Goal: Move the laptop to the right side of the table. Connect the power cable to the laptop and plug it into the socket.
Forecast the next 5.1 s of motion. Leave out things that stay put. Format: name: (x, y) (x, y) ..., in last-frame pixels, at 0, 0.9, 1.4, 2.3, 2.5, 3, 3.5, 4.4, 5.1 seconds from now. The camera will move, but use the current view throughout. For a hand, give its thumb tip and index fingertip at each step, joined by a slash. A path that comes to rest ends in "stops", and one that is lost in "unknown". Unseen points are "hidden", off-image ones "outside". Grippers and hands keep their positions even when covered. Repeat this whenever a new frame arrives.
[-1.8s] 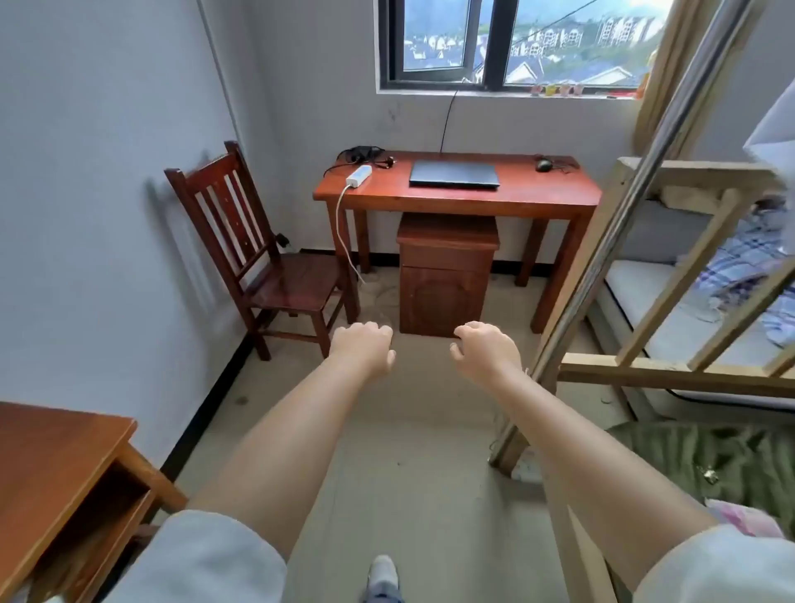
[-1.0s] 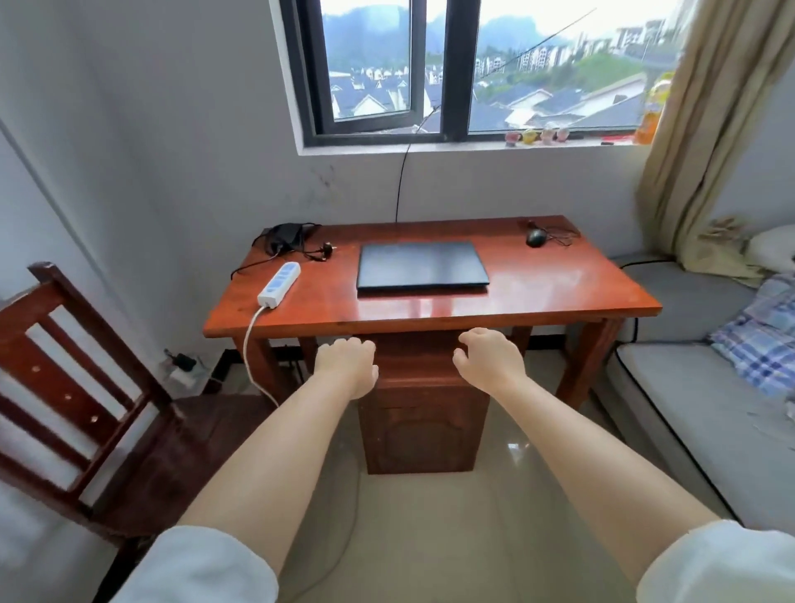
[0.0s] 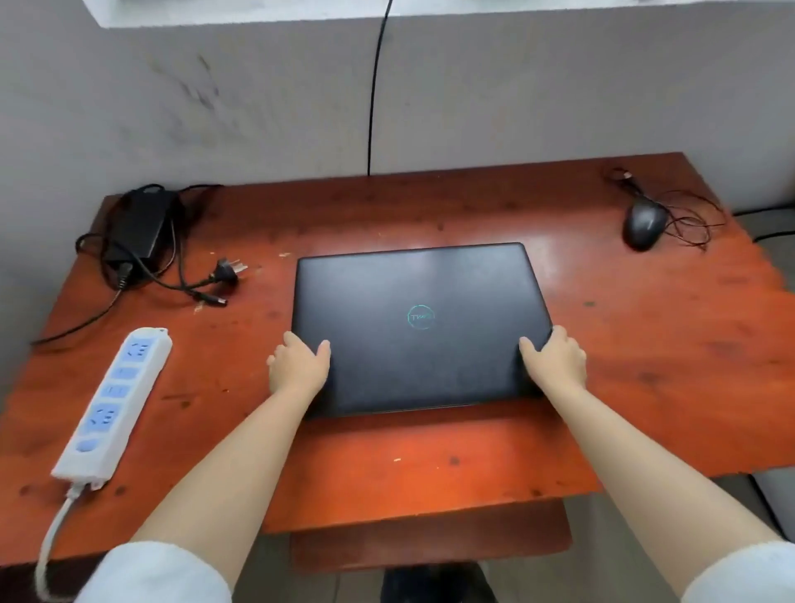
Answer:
black Dell laptop: (421, 326) (449, 321) stops
black power adapter with cable: (142, 229) (142, 229) (142, 229) (142, 229) (142, 229) (137, 231) (142, 232) (145, 232) (112, 221)
left hand: (322, 342)/(289, 345) (356, 316)/(320, 338) (382, 342)/(356, 314) (170, 323)/(151, 297) (158, 304)/(158, 276) (174, 303)/(179, 304) (162, 311)/(174, 311) (248, 273)/(260, 265) (248, 339)/(226, 348)
right hand: (523, 341)/(551, 337) (552, 305)/(579, 326) (500, 361)/(514, 330) (235, 301)/(241, 280) (226, 284)/(216, 255) (197, 328)/(210, 314) (216, 291)/(226, 289) (322, 290)/(321, 291) (339, 285)/(346, 282)

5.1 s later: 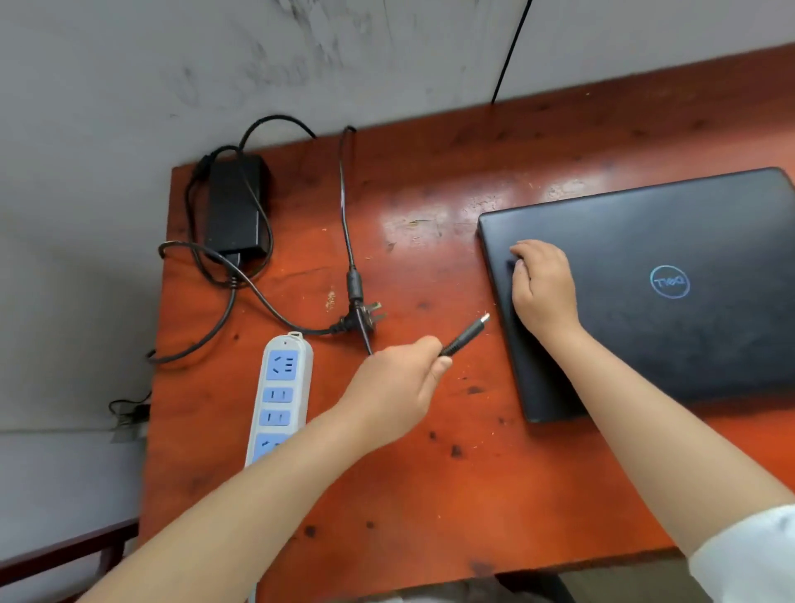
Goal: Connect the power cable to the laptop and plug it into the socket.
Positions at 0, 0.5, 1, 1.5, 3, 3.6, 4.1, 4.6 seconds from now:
black power adapter with cable: (236, 209) (236, 210) (236, 210) (235, 210) (237, 209) (236, 210) (227, 217) (217, 221)
left hand: (445, 354)/(425, 371) (425, 264)/(418, 265) (439, 253)/(437, 250) (438, 235)/(442, 233) (429, 259)/(420, 237) (340, 332)/(330, 322) (259, 348)/(261, 317) (242, 368)/(229, 378)
right hand: (522, 264)/(513, 255) (518, 267)/(514, 246) (514, 264)/(516, 233) (512, 264)/(516, 234) (512, 263)/(516, 236) (437, 327)/(431, 303) (356, 358)/(362, 318) (347, 357)/(359, 317)

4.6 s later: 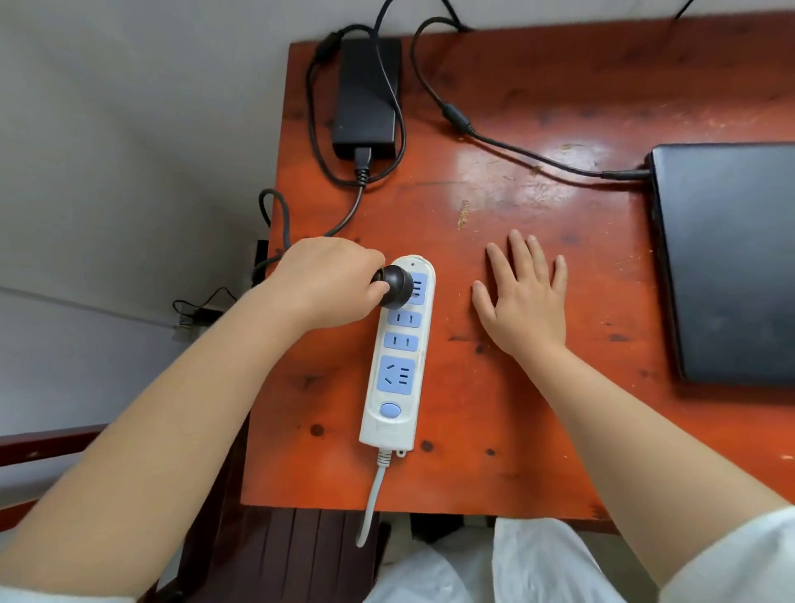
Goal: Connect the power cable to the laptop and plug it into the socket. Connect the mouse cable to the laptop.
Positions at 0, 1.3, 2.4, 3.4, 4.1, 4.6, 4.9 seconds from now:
black power adapter with cable: (368, 102) (372, 97) (374, 96) (374, 100) (628, 138) stops
left hand: (386, 269)/(367, 278) (395, 260)/(376, 262) (404, 273)/(390, 271) (367, 265)/(360, 253) outside outside outside
right hand: (476, 281)/(492, 243) (475, 279)/(491, 239) (475, 280)/(492, 241) (478, 279)/(498, 239) outside outside outside

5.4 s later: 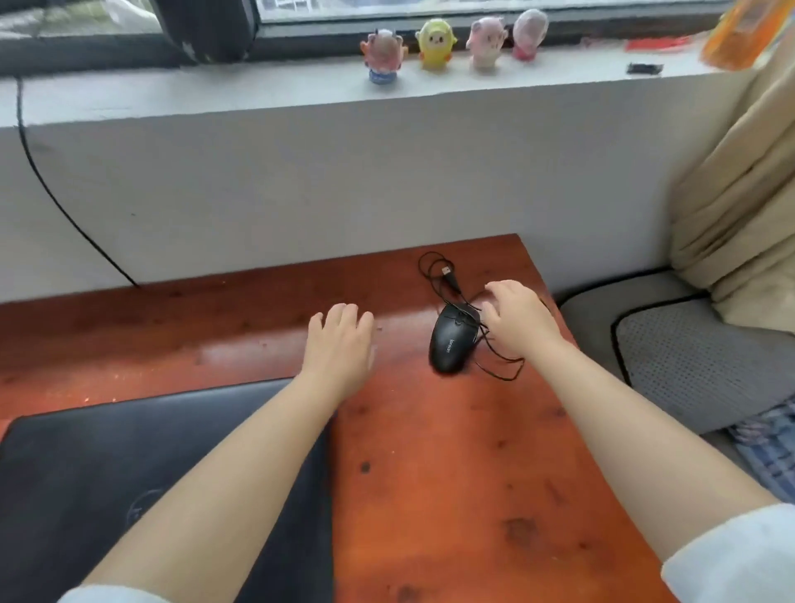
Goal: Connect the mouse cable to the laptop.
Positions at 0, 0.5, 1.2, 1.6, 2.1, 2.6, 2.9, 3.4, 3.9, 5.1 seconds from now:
black wired mouse: (453, 337) (449, 346) (446, 356) (448, 459) (451, 465) (452, 442) (451, 451) (451, 457) stops
left hand: (371, 342)/(362, 314) (406, 351)/(385, 317) (375, 374)/(362, 340) (321, 448)/(308, 410) (281, 460)/(267, 426) (278, 463)/(270, 428) (275, 465)/(267, 430) (274, 468)/(266, 435) (273, 465)/(260, 427) (280, 468)/(264, 429)
right hand: (489, 305)/(488, 291) (450, 282)/(454, 282) (429, 338)/(458, 313) (416, 449)/(443, 408) (441, 413)/(437, 401) (340, 416)/(344, 416) (352, 408)/(345, 405) (350, 407)/(347, 405) (344, 408)/(344, 405) (340, 415)/(341, 404)

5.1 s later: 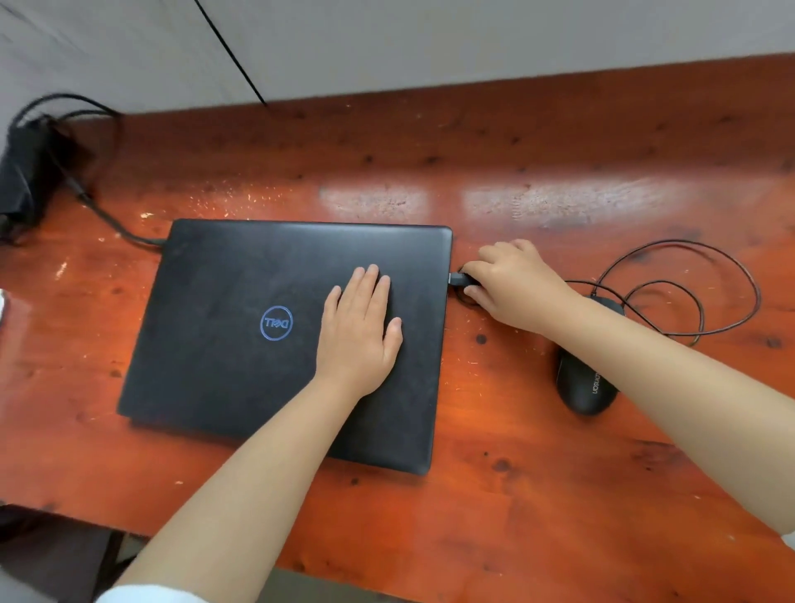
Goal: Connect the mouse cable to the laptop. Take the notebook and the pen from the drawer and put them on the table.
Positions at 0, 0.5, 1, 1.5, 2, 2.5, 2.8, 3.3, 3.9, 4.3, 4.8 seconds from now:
red-brown wooden drawer: hidden hidden hidden (282, 544) (282, 544) (282, 541) (285, 539) (289, 535) (289, 539) (287, 550) (295, 600)
left hand: (391, 316)/(379, 274) (270, 329)/(260, 285) (152, 545)/(145, 483) outside (229, 544)/(220, 512) (219, 515)/(187, 490) (217, 510)/(188, 485) (222, 510)/(195, 485) (213, 510)/(193, 492) (202, 524)/(190, 504) (214, 578)/(208, 582)
right hand: (462, 278)/(464, 266) (316, 307)/(319, 260) (194, 544)/(222, 481) outside (329, 563)/(357, 549) (349, 545)/(398, 539) (366, 551)/(396, 540) (382, 556)/(411, 544) (381, 559)/(408, 544) (390, 574)/(408, 551) outside

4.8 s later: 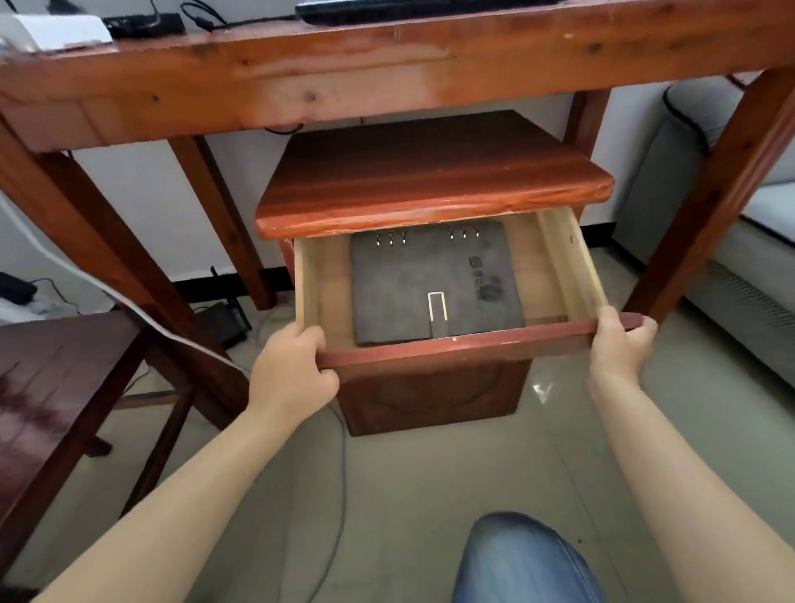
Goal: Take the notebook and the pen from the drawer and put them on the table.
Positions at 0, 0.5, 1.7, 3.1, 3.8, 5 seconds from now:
red-brown wooden drawer: (466, 352) (458, 352) (464, 353) (460, 296) (429, 258) outside
gray notebook with clasp: (432, 281) (432, 281) (436, 269) (359, 407) (312, 373) outside
white pen: hidden hidden (531, 253) (458, 316) (417, 268) outside
left hand: (322, 369)/(319, 361) (351, 333)/(336, 354) (355, 286)/(359, 245) (335, 421)/(329, 384) (302, 365)/(293, 337) outside
right hand: (604, 306)/(617, 309) (472, 320)/(471, 326) (501, 283)/(519, 283) (469, 306)/(471, 307) (426, 273)/(425, 253) outside

